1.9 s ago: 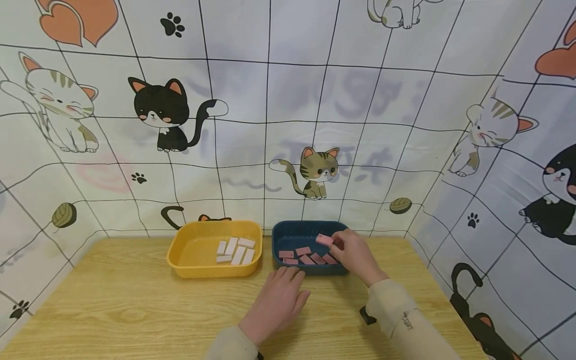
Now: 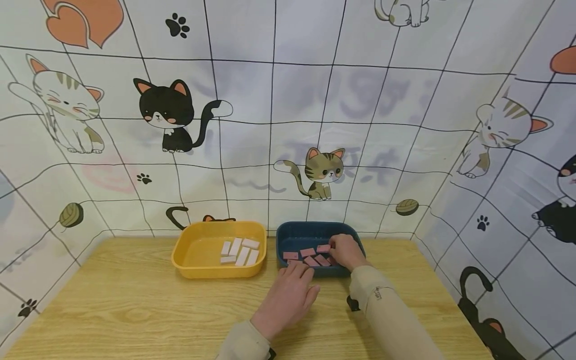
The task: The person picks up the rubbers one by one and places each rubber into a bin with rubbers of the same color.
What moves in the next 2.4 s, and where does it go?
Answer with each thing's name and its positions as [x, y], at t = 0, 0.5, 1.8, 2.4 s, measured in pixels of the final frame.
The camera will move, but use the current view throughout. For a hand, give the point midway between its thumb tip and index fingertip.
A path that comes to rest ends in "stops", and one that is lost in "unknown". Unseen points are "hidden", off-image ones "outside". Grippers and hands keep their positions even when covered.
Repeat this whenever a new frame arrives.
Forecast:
left hand: [319, 281] [318, 280] [302, 274] [270, 264]
right hand: [333, 249] [333, 248] [338, 257] [355, 256]

